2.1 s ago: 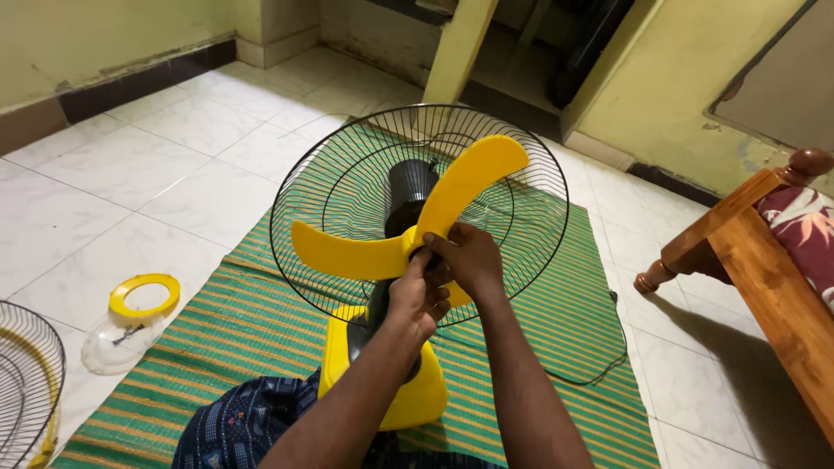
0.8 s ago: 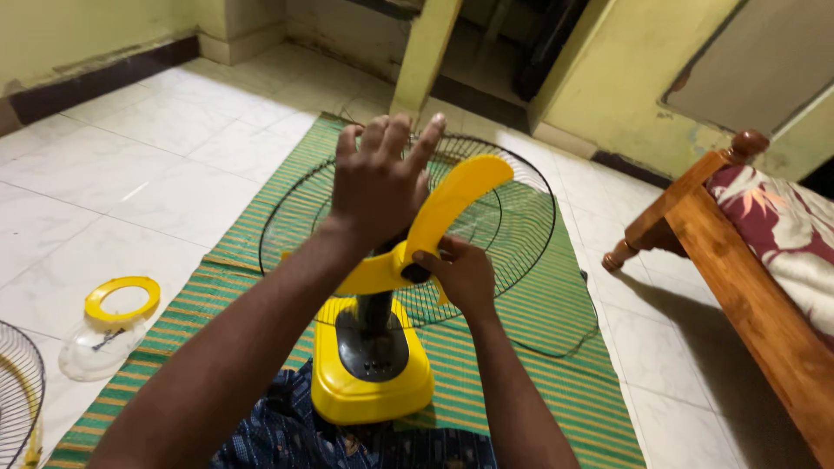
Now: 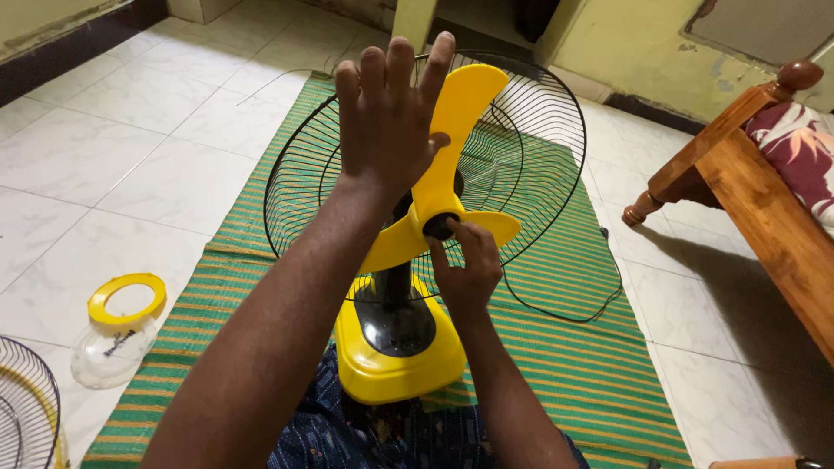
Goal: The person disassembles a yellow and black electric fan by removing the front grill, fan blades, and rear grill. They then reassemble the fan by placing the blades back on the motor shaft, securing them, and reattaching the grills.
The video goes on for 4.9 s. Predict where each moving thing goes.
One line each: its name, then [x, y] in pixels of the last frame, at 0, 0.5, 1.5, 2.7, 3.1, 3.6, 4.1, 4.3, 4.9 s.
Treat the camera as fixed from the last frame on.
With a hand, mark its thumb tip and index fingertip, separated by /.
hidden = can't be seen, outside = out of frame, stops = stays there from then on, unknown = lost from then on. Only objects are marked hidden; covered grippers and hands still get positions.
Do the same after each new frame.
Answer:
left hand: [440, 133]/[442, 33] [439, 134]/[439, 35] [444, 129]/[441, 30] [443, 128]/[441, 29] [443, 127]/[442, 28] [443, 125]/[447, 30] [444, 126]/[448, 36] [448, 126]/[452, 36] [449, 126]/[448, 51]

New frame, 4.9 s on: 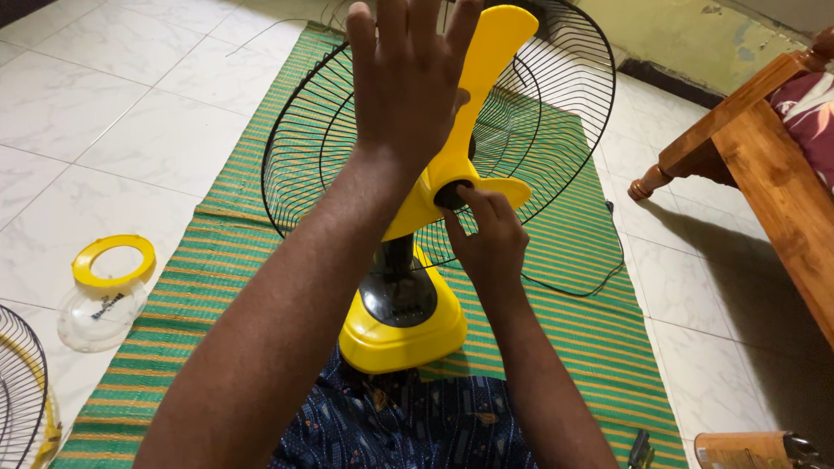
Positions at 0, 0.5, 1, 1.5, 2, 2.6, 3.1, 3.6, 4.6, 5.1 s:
yellow and black fan with rear grill: [417, 177] [418, 179] [421, 179] [420, 179] [420, 182] [423, 186] [425, 182] [425, 183] [425, 187] [426, 197]
black blade locking cap: [453, 195] [453, 196] [454, 195] [455, 195] [457, 197] [457, 202] [460, 198] [463, 199] [259, 310] [259, 310]
left hand: [461, 82]/outside [460, 83]/outside [463, 82]/outside [464, 85]/outside [462, 90]/outside [462, 98]/outside [466, 92]/outside [470, 93]/outside [471, 96]/[474, 2] unknown
right hand: [445, 210]/[464, 190] [443, 213]/[467, 195] [444, 217]/[471, 201] [450, 230]/[458, 227] [443, 210]/[464, 197] [456, 213]/[476, 229] [453, 212]/[469, 201] [451, 214]/[467, 199] [451, 221]/[469, 215] [450, 227]/[473, 203]

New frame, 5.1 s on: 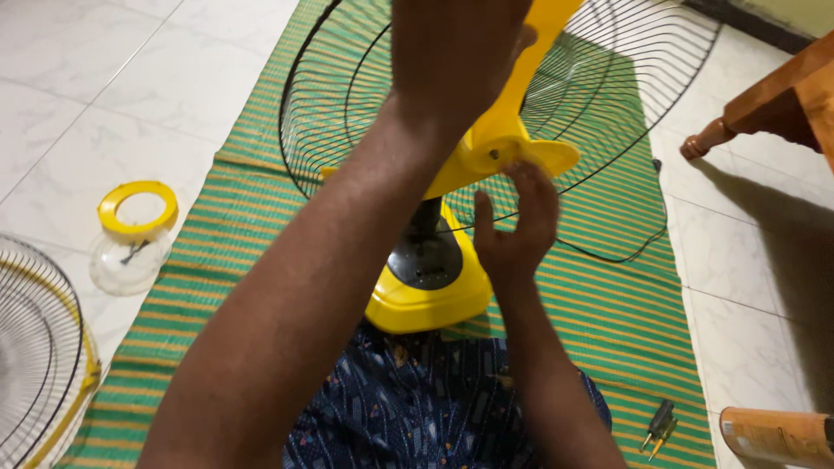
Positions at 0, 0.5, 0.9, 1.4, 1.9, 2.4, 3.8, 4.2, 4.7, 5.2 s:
yellow and black fan with rear grill: [451, 159] [453, 170] [456, 204] [452, 196] stops
yellow three-blade fan propeller: [494, 146] [492, 170] [497, 217] [490, 225] stops
black blade locking cap: [275, 283] [275, 283] [275, 283] [275, 283] hidden hidden [144, 388] [46, 415] [56, 356] [56, 356]
right hand: [478, 194]/[506, 167] [451, 191]/[519, 145] [449, 225]/[511, 195] [417, 304]/[435, 289] [301, 296]/[301, 267] [308, 269]/[321, 250] [129, 371]/[121, 356] [104, 385]/[106, 367] [98, 347]/[92, 329] [274, 321]/[269, 298]

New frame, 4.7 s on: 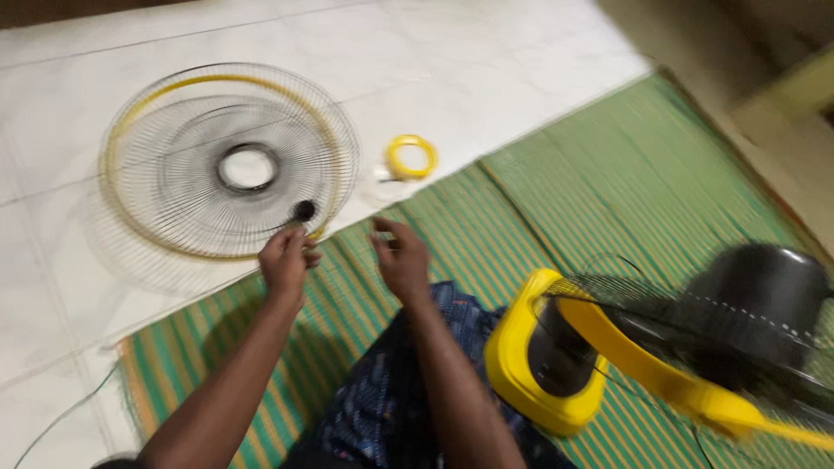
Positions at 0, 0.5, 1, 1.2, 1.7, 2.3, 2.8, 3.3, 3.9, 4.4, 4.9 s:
left hand: [300, 232]/[308, 233] [484, 307]/[492, 300] [648, 443]/[663, 424] [675, 458]/[695, 432] [730, 453]/[776, 416] [721, 447]/[765, 415] [710, 436]/[767, 416] [713, 430]/[760, 404] [719, 448]/[769, 406] [716, 434]/[750, 402] [720, 432]/[726, 423]
right hand: [374, 236]/[378, 222] [506, 333]/[518, 316] [724, 461]/[750, 450] outside [718, 452]/[789, 452] [715, 451]/[785, 454] [731, 448]/[765, 445] [725, 448]/[751, 442] [712, 437]/[748, 438] outside [724, 434]/[710, 408]

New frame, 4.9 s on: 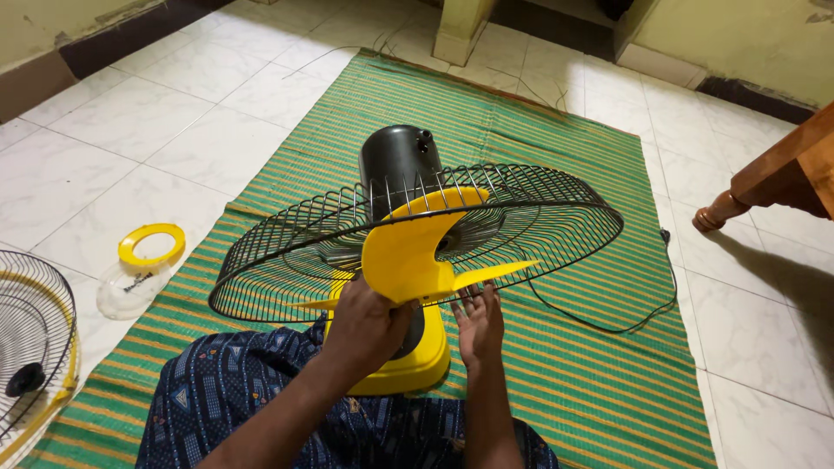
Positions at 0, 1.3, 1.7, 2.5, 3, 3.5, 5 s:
yellow and black fan with rear grill: [404, 237] [406, 235] [410, 235] [437, 223] [492, 224] [493, 237] [492, 228]
yellow three-blade fan propeller: [420, 278] [417, 284] [420, 284] [425, 277] [467, 260] [475, 261] [482, 245]
left hand: [413, 302]/[413, 291] [415, 306]/[417, 287] [416, 306]/[420, 287] [417, 291]/[438, 253] [447, 263]/[465, 237] [455, 275]/[481, 239] [474, 263]/[481, 238]
right hand: [490, 289]/[484, 276] [469, 284]/[462, 269] [462, 288]/[465, 273] [486, 294]/[496, 279] [517, 307]/[527, 292] [511, 306]/[527, 295] [468, 301]/[499, 284]

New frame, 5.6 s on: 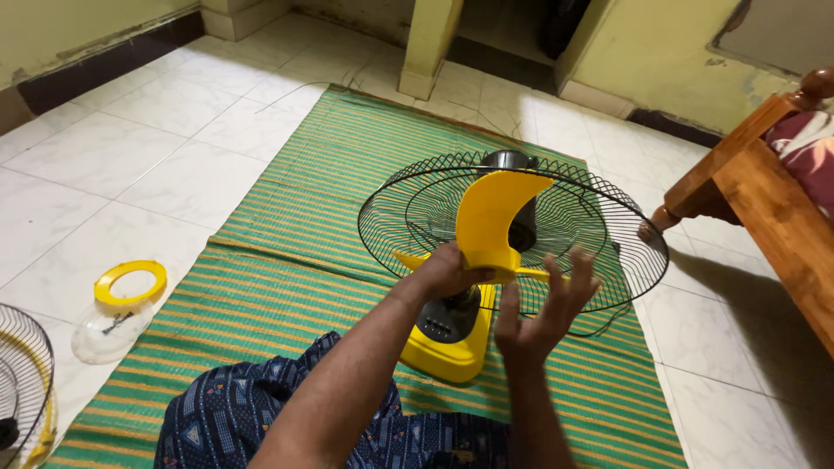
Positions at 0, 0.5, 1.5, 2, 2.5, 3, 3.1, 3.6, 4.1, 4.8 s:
left hand: [491, 276]/[490, 253] [492, 280]/[492, 258] [495, 279]/[496, 258] [502, 278]/[500, 260] [497, 276]/[503, 247] [499, 274]/[504, 239] [499, 273]/[502, 241] [497, 275]/[512, 251] [495, 282]/[501, 250] [500, 284]/[498, 246]
right hand: [515, 283]/[552, 258] [532, 194]/[546, 154] [522, 161]/[508, 174] [520, 164]/[522, 183] [516, 159]/[523, 180] [511, 165]/[511, 167] [513, 179]/[508, 168] [501, 178]/[501, 168] stops

